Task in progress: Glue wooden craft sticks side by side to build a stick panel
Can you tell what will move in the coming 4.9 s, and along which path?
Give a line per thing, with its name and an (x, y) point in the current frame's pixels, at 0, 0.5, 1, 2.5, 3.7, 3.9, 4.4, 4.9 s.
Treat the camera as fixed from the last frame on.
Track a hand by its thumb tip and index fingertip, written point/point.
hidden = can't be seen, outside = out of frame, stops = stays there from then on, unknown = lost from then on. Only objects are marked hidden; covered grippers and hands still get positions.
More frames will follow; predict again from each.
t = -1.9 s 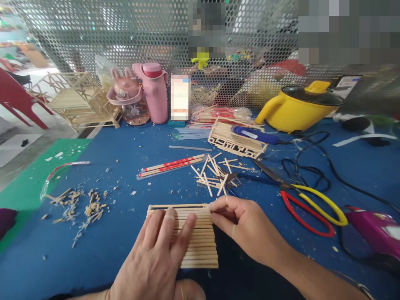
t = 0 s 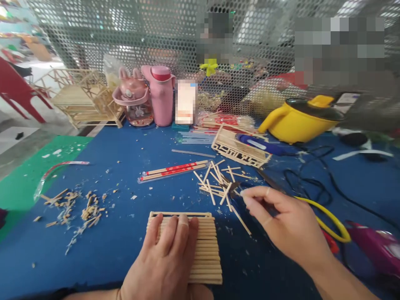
red and yellow scissors: (303, 208) (293, 205) (307, 219) (231, 223) (246, 213) (239, 219) (241, 236) (243, 244)
tiny wooden stick piece: (242, 193) hidden hidden hidden (218, 182) (218, 187) (220, 204) (221, 217)
left hand: (201, 276)/(196, 222) (212, 287)/(197, 222) (212, 282)/(197, 222) outside/(195, 224) (217, 183)/(218, 198) (221, 189)/(237, 193) (221, 209)/(241, 217) (219, 224)/(238, 233)
right hand: (247, 197)/(241, 198) (302, 213)/(302, 200) (314, 234)/(308, 211) (209, 222)/(219, 206) (229, 212)/(219, 180) (230, 221)/(217, 181) (230, 229)/(219, 187) (236, 235)/(216, 204)

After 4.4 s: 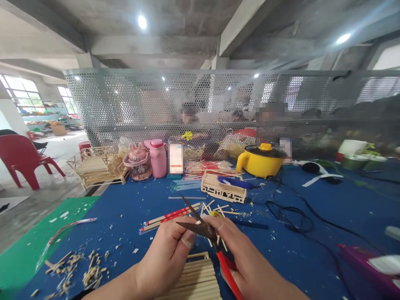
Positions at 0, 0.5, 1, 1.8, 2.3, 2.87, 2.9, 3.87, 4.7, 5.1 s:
red and yellow scissors: (219, 250) (221, 255) (222, 251) (220, 246) (221, 251) (220, 250) (220, 251) (223, 244) (311, 299) (294, 260)
tiny wooden stick piece: (198, 223) (199, 231) (199, 235) (198, 228) (198, 229) (199, 231) (200, 232) (195, 223) hidden hidden
left hand: (199, 225)/(214, 231) (198, 236)/(213, 243) (196, 244)/(207, 254) (197, 230)/(201, 245) (195, 236)/(202, 245) (196, 240)/(203, 244) (196, 240)/(203, 243) (193, 226)/(197, 241) (179, 246)/(199, 237) (184, 253)/(196, 248)
right hand: (217, 253)/(201, 215) (221, 258)/(200, 229) (229, 255)/(210, 232) (220, 250)/(205, 225) (223, 259)/(203, 223) (221, 256)/(206, 225) (221, 256)/(206, 225) (221, 247)/(213, 246) (300, 296)/outside (281, 252)/(298, 263)

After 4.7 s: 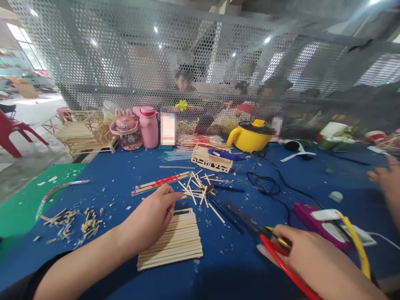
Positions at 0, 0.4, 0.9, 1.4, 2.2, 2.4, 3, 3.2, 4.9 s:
red and yellow scissors: (266, 238) (258, 212) (236, 199) stops
blue hot glue gun: (226, 155) (226, 155) (226, 155) (226, 155) (226, 155) (226, 155) (226, 155) (226, 155) (241, 146)
left hand: (169, 204)/(187, 198) (173, 209)/(183, 206) (180, 208)/(187, 208) (144, 210)/(149, 209) (146, 215)/(148, 218) (144, 219)/(145, 220) (173, 249)/(178, 214) (191, 260)/(188, 217) (166, 204)/(180, 199)
right hand: (259, 235)/(270, 243) (253, 209)/(264, 215) (193, 207)/(187, 211) (193, 207)/(187, 209) (195, 210)/(189, 211) (193, 211)/(187, 211) (193, 209)/(186, 210) (195, 210)/(186, 207) (227, 147)/(233, 160)

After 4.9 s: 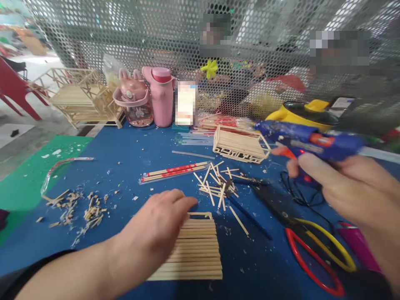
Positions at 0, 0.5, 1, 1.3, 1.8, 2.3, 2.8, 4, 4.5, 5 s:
blue hot glue gun: (309, 143) (275, 169) (245, 191) (219, 175) (187, 194) (181, 195) (181, 195) (254, 206) (308, 139) (254, 141)
long wooden stick: hidden (181, 217) (180, 211) (165, 208) hidden hidden hidden hidden hidden (169, 270)
left hand: (180, 209)/(198, 203) (155, 204)/(157, 207) (150, 204)/(149, 213) (115, 201)/(126, 205) (176, 298)/outside (177, 296)/outside (174, 293)/outside unknown

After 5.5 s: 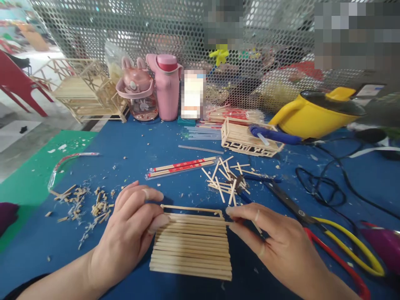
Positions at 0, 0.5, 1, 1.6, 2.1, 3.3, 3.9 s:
long wooden stick: (195, 219) (194, 213) (189, 212) (196, 214) (189, 214) (189, 214) hidden
left hand: (158, 211)/(163, 218) (162, 206)/(167, 207) (150, 202)/(162, 196) (158, 220)/(172, 207) (152, 210)/(161, 194) (150, 221)/(163, 197) (219, 297)/(216, 228)
right hand: (232, 222)/(227, 215) (227, 216)/(220, 215) (225, 219)/(215, 211) (229, 217)/(223, 218) (241, 219)/(224, 204) (226, 221)/(216, 212) (240, 205)/(232, 193)

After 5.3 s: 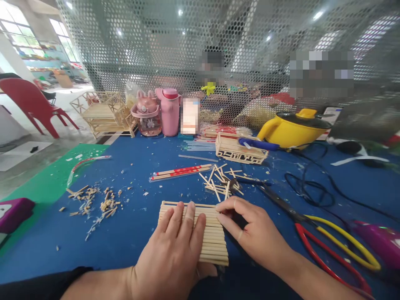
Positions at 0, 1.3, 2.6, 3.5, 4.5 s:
wooden stick panel: (193, 232) (209, 210) (204, 241) stops
pair of wooden chopsticks: (181, 174) (181, 174) (181, 172) (170, 197) (212, 169)
clear and red chopstick wrapper: (181, 174) (181, 174) (181, 172) (198, 201) (108, 133)
left hand: (217, 269)/(203, 216) (207, 203)/(201, 210) (159, 177)/(158, 178) (190, 202)/(197, 202) (118, 124)/(117, 123)
right hand: (221, 212)/(216, 211) (247, 201)/(258, 174) (237, 193)/(235, 208) (206, 208)/(214, 217) (234, 192)/(242, 208)

